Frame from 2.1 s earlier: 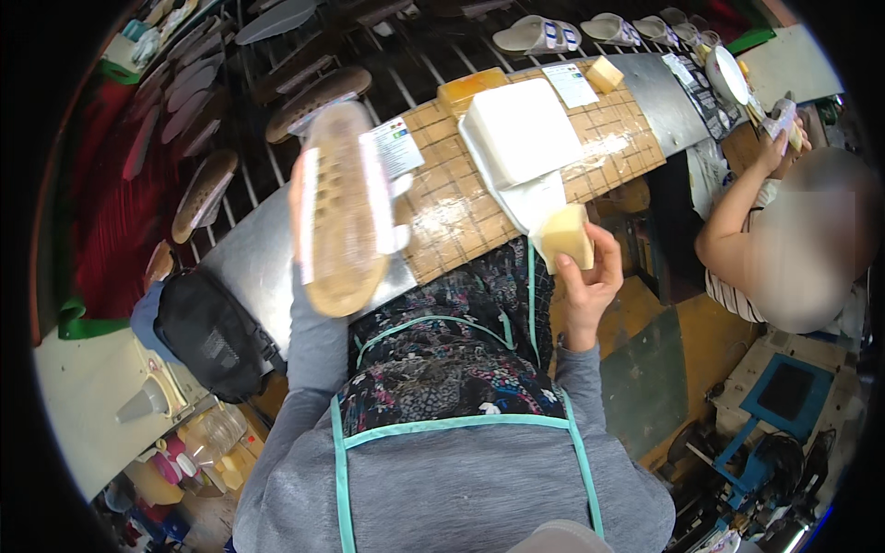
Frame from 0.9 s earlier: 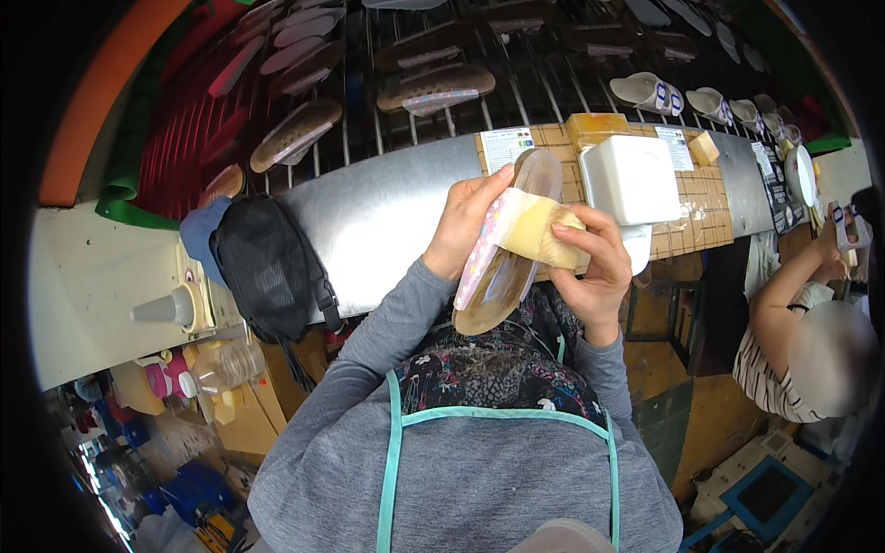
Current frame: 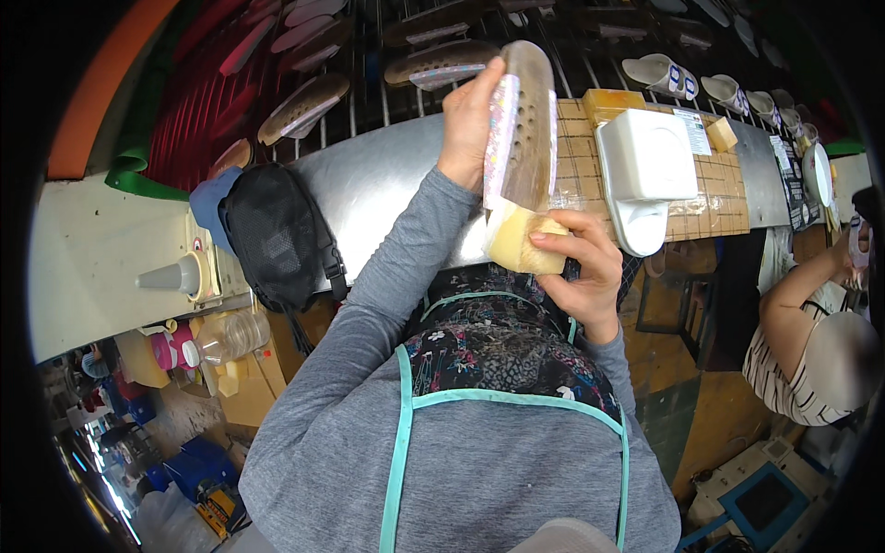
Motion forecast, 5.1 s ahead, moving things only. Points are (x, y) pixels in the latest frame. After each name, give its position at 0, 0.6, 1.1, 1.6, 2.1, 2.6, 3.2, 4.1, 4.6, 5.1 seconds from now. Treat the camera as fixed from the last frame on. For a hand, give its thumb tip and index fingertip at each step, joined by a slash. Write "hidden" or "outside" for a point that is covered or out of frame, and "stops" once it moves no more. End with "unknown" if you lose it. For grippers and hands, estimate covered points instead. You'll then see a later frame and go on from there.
yellow sponge block: (526, 239) (509, 193) (516, 164) (525, 207) (503, 209) (506, 220) (545, 171) (556, 210) (551, 215) (593, 269)
pink two-strap sandal with cork sole: (523, 145) (473, 121) (484, 144) (437, 140) (410, 120) (420, 102) (510, 159) (507, 41) (491, 33) (486, 35)
left hand: (492, 60)/(515, 83) (401, 62)/(441, 77) (422, 74)/(466, 79) (353, 100)/(423, 70) (338, 86)/(384, 59) (328, 76)/(366, 56) (476, 91)/(502, 118) (490, 34)/(486, 36) (527, 49)/(515, 48) (626, 58)/(616, 56)
right hand: (537, 263)/(537, 231) (517, 231)/(526, 189) (521, 207)/(521, 160) (512, 221)/(547, 198) (493, 233)/(517, 204) (492, 243)/(517, 220) (533, 197)/(555, 160) (558, 222)/(568, 198) (554, 231)/(561, 202) (580, 290)/(613, 272)

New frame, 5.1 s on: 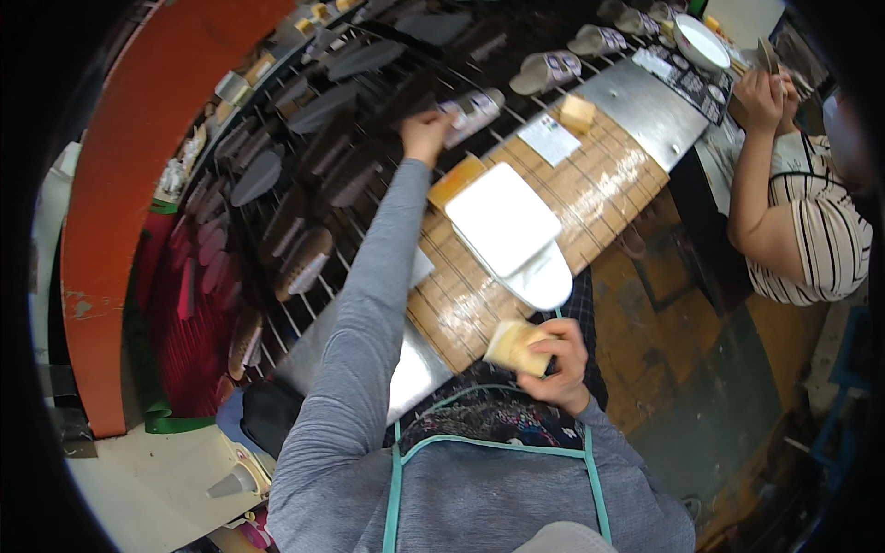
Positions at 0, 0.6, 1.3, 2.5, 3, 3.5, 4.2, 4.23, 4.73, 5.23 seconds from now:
yellow sponge block: (519, 347) (574, 315) (424, 336) (407, 338) (415, 368) (400, 385) (393, 358) (395, 356) (389, 372) (484, 333)
pink two-strap sandal with cork sole: (467, 116) (407, 322) (397, 366) (368, 372) (350, 353) (279, 360) (278, 356) (277, 355) (266, 349) (315, 304)
left hand: (454, 118)/(448, 121) (439, 353)/(429, 334) (368, 346)/(406, 313) (354, 348)/(395, 319) (338, 314)/(380, 280) (296, 359)/(317, 298) (284, 364)/(292, 325) (284, 364)/(291, 325) (275, 354)/(278, 315) (293, 312)/(310, 285)
right hand: (520, 368)/(534, 341) (570, 328)/(585, 313) (448, 357)/(428, 339) (435, 353)/(407, 338) (440, 377)/(413, 371) (414, 402)/(404, 365) (397, 367)/(396, 346) (399, 366)/(396, 345) (401, 388)/(382, 370) (493, 352)/(489, 328)

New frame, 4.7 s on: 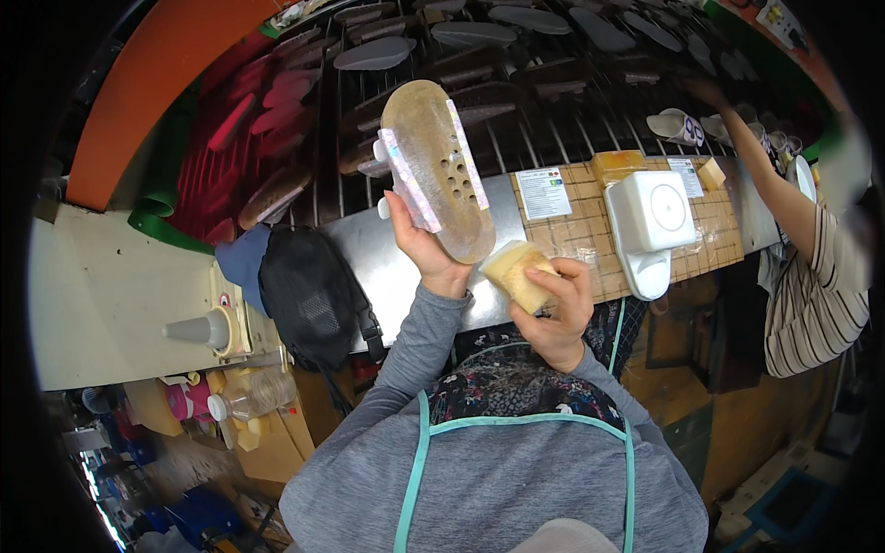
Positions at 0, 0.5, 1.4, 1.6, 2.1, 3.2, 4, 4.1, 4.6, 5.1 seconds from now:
yellow sponge block: (520, 275) (601, 287) (548, 308) (541, 330) (541, 246) (542, 276) (556, 263) (559, 269) (519, 292) (523, 289)
pink two-strap sandal with cork sole: (436, 171) (478, 169) (534, 250) (517, 254) (506, 277) (495, 176) (459, 208) (450, 209) (427, 194) (478, 196)
left hand: (383, 197)/(417, 159) (417, 171)/(445, 158) (500, 179)/(544, 192) (489, 188)/(522, 199) (497, 205)/(524, 218) (441, 123)/(478, 144) (388, 171)/(441, 149) (381, 173)/(435, 150) (356, 163)/(397, 142) (414, 144)/(467, 136)
right hand: (510, 298)/(527, 267) (595, 307)/(614, 283) (569, 336)/(569, 306) (556, 341)/(549, 312) (554, 273)/(556, 243) (547, 303)/(555, 270) (540, 274)/(574, 256) (545, 275)/(576, 259) (507, 312)/(522, 285) (522, 311)/(529, 286)

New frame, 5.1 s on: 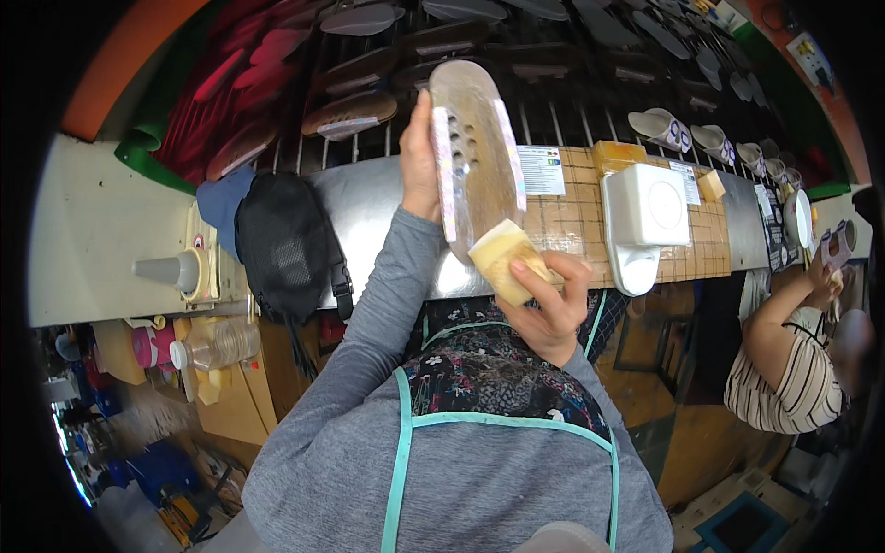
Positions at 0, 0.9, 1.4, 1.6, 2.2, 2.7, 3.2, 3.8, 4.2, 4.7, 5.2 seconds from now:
yellow sponge block: (509, 261) (515, 263) (564, 254) (560, 258) (559, 262) (560, 273) (647, 302) (640, 299) (561, 224) (516, 219) (507, 232)
pink two-strap sandal with cork sole: (476, 159) (489, 170) (517, 96) (544, 91) (516, 108) stops
pink two-strap sandal with cork sole: (660, 130) (660, 130) (660, 130) (660, 130) (660, 130) (664, 127) (547, 216) (516, 196) (519, 239) (478, 239) (482, 225)
left hand: (418, 98)/(473, 100) (459, 101)/(506, 116) (478, 83)/(487, 80) (519, 94)/(515, 100) (590, 117)/(575, 116) (655, 114)/(646, 109) (508, 230)/(499, 235) (451, 179)/(497, 179) (454, 211)/(511, 202) (432, 220)/(484, 207) (438, 205)/(490, 190)
right hand: (504, 285)/(516, 258) (512, 292)/(530, 263) (569, 269)/(577, 243) (566, 274)/(572, 246) (568, 280)/(571, 246) (565, 297)/(568, 252) (634, 315)/(660, 305) (634, 304)/(657, 292) (558, 260)/(583, 228) (520, 251)/(543, 214) (518, 261)/(523, 226)

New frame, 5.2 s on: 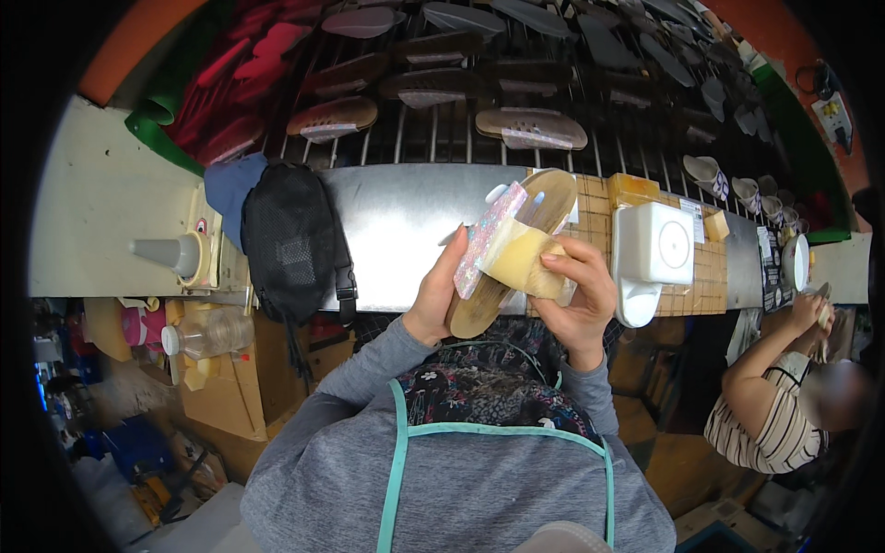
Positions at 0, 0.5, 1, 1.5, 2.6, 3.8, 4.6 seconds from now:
yellow sponge block: (526, 259) (525, 284) (536, 267) (532, 266) (626, 242) (620, 308) (546, 250)
pink two-strap sandal with cork sole: (506, 252) (552, 197) (520, 166) (487, 165) (574, 206) (523, 210) (513, 266)
left hand: (459, 223)/(511, 213) (483, 174)/(539, 177) (440, 178)/(504, 156) (407, 175)/(464, 153) (498, 170)/(552, 169) (497, 152)/(534, 168) (513, 189)/(535, 212)
right hand: (531, 288)/(543, 255) (532, 309)/(544, 280) (526, 293)/(566, 259) (514, 279)/(557, 260) (600, 267)/(649, 249) (608, 333)/(644, 311) (549, 276)/(564, 251)

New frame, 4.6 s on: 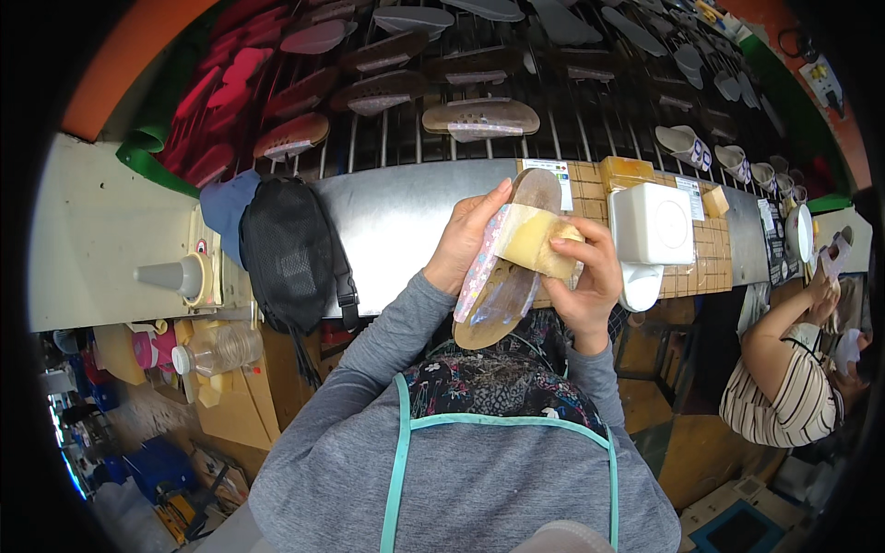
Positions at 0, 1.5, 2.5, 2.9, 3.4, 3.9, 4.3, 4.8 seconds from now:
yellow sponge block: (538, 241) (528, 279) (512, 269) (547, 205) (535, 285) (561, 270) stops
pink two-strap sandal with cork sole: (505, 260) (480, 156) (427, 163) (508, 186) (480, 159) (550, 88) (564, 110) hidden
pink two-strap sandal with cork sole: (683, 147) (683, 147) (683, 147) (683, 147) (683, 147) (683, 147) (683, 147) (755, 188)
left hand: (501, 183)/(525, 203) (417, 102)/(460, 112) (359, 119)/(410, 99) (459, 120)/(501, 128) (432, 99)/(474, 97) (523, 76)/(527, 77) (551, 118)/(537, 126) (664, 142)/(656, 133)
right hand: (543, 266)/(555, 240) (527, 300)/(549, 266) (506, 293)/(525, 266) (548, 246)/(560, 210) (528, 310)/(550, 282) (575, 287)/(577, 253) (572, 295)/(572, 257) (572, 294)/(562, 255)

